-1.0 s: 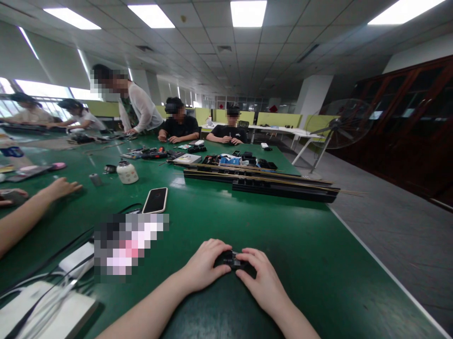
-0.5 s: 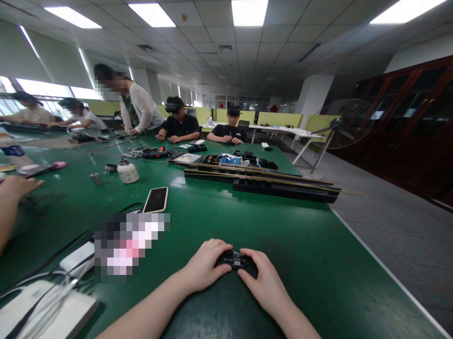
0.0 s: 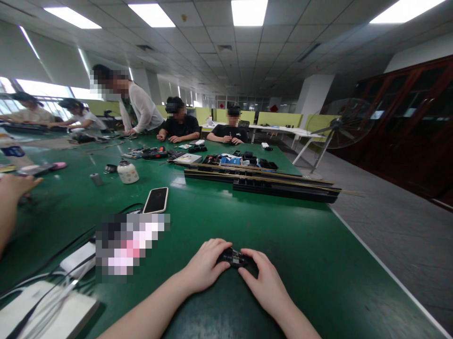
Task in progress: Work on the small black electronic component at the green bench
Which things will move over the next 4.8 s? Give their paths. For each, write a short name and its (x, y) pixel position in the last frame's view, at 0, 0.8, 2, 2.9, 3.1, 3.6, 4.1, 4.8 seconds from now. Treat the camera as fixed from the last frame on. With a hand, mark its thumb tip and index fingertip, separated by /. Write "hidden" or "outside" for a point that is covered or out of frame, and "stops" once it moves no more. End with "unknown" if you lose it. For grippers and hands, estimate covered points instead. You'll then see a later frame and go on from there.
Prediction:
small circuit board piece: (236, 256) (236, 255) (237, 256) (237, 260) (238, 260) (241, 257) (247, 252) (251, 248)
right hand: (244, 268)/(240, 252) (246, 266)/(240, 252) (245, 261)/(239, 253) (242, 272)/(237, 264) (242, 271)/(238, 262) (244, 264)/(242, 256) (246, 257)/(246, 251) (249, 252)/(252, 248)

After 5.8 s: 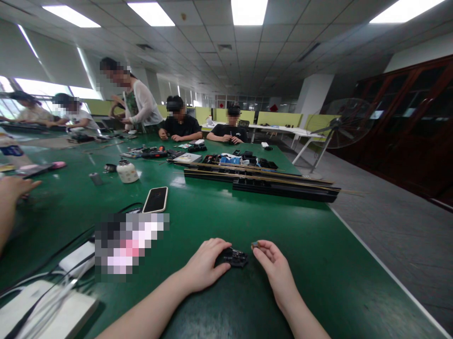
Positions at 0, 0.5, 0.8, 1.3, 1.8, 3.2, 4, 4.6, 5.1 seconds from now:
small circuit board piece: (254, 245) (255, 244) (256, 244) (256, 243) (256, 244) (257, 242) (255, 244) (237, 258) (238, 258)
right hand: (254, 247)/(256, 244) (255, 247)/(256, 244) (256, 246)/(257, 244) (256, 246)/(257, 244) (256, 246)/(257, 244) (256, 245)/(257, 243) (254, 247)/(255, 243) (241, 270)/(236, 262) (244, 272)/(240, 253)

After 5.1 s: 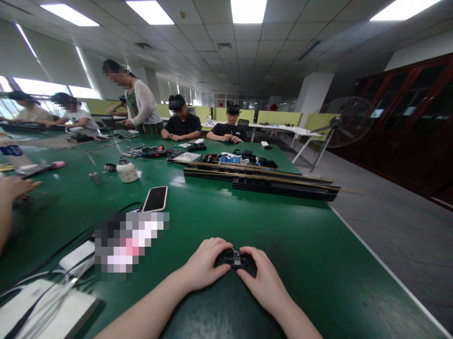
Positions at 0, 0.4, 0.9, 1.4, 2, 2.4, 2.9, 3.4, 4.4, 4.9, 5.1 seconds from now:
small circuit board piece: (237, 256) (236, 255) (236, 253) (235, 252) (235, 252) (235, 252) (235, 252) (235, 252) (239, 255) (248, 248) (251, 245)
right hand: (243, 270)/(239, 252) (244, 268)/(240, 252) (245, 268)/(240, 251) (246, 266)/(241, 250) (250, 264)/(243, 249) (250, 264)/(242, 249) (250, 265)/(242, 250) (248, 257)/(241, 250) (243, 260)/(240, 255) (247, 251)/(248, 247) (250, 248)/(251, 245)

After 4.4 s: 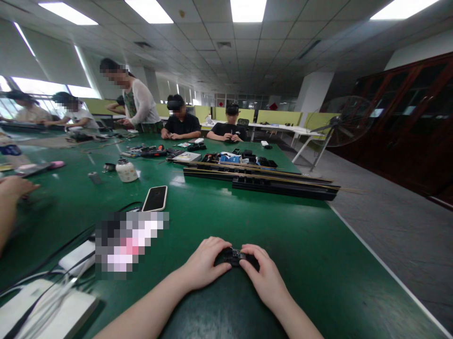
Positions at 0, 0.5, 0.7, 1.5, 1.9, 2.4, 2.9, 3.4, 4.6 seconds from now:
small circuit board piece: (239, 254) (248, 248) (251, 245) (254, 242) stops
right hand: (243, 260)/(240, 255) (247, 250)/(248, 247) (250, 247)/(251, 244) (255, 242)/(257, 241) stops

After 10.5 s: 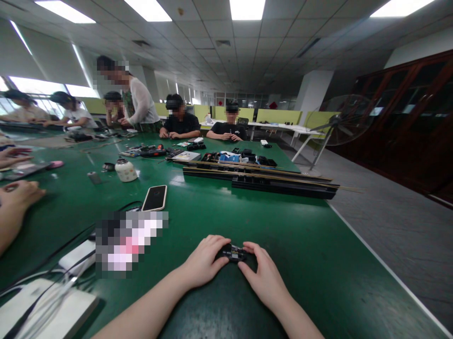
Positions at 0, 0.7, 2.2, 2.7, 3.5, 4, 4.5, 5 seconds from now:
small circuit board piece: (236, 250) (237, 256) (251, 246) (254, 243) (254, 242) (253, 242) (236, 254) (236, 255)
left hand: (226, 259)/(232, 243) (229, 268)/(234, 249) (226, 261)/(232, 244) (226, 261)/(232, 244) (226, 261)/(232, 245) (226, 262)/(233, 244) (229, 265)/(234, 248) (228, 266)/(234, 248)
right hand: (244, 263)/(242, 245) (240, 268)/(236, 258) (249, 248)/(250, 243) (252, 246)/(255, 241) (253, 244)/(256, 242) (250, 246)/(253, 241) (237, 265)/(235, 257) (237, 267)/(233, 258)

